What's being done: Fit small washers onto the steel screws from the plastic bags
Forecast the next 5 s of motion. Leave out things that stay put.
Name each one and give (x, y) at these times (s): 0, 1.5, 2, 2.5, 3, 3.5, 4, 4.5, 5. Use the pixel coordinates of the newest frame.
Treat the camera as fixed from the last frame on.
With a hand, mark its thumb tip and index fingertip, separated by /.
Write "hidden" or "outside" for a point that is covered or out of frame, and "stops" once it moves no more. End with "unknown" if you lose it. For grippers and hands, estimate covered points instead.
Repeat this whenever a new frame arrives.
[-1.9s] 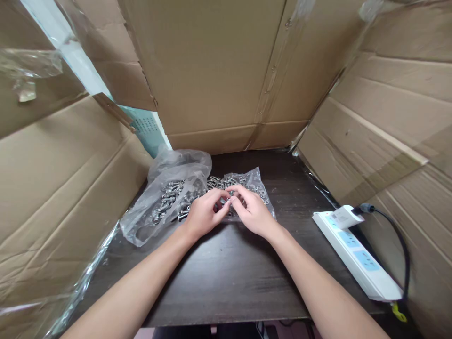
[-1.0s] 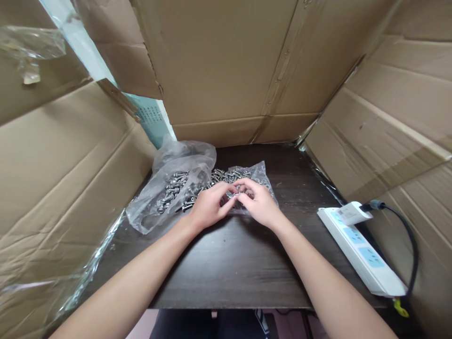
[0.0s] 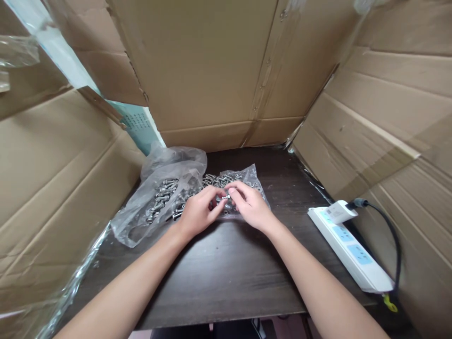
right hand: (229, 191)/(223, 192) (227, 202)/(222, 185) (230, 193)/(224, 186) (228, 198)/(223, 187) (230, 193)/(223, 188) (225, 199)/(221, 188) (228, 195)/(226, 184) (225, 201)/(221, 186) (225, 201)/(222, 183)

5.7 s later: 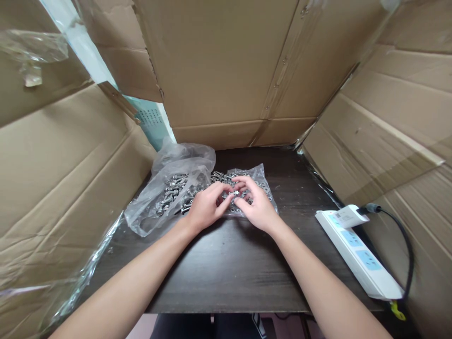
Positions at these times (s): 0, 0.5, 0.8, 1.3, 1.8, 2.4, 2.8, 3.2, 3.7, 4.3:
right hand: (236, 199)/(231, 181) (237, 194)/(231, 183) (234, 192)/(230, 184) (237, 200)/(231, 178) (233, 195)/(232, 179) (234, 192)/(230, 186) (234, 194)/(229, 185) (236, 190)/(230, 186) (233, 195)/(230, 183) (236, 196)/(231, 185)

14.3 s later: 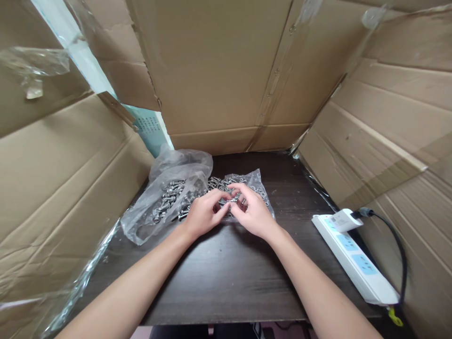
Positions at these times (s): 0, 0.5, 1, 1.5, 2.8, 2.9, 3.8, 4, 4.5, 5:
right hand: (233, 205)/(226, 188) (231, 201)/(224, 193) (233, 195)/(225, 197) (231, 199)/(224, 198) (234, 197)/(226, 191) (232, 200)/(227, 189) (234, 194)/(226, 194) (231, 203)/(226, 190) (233, 196)/(226, 195) (231, 199)/(228, 191)

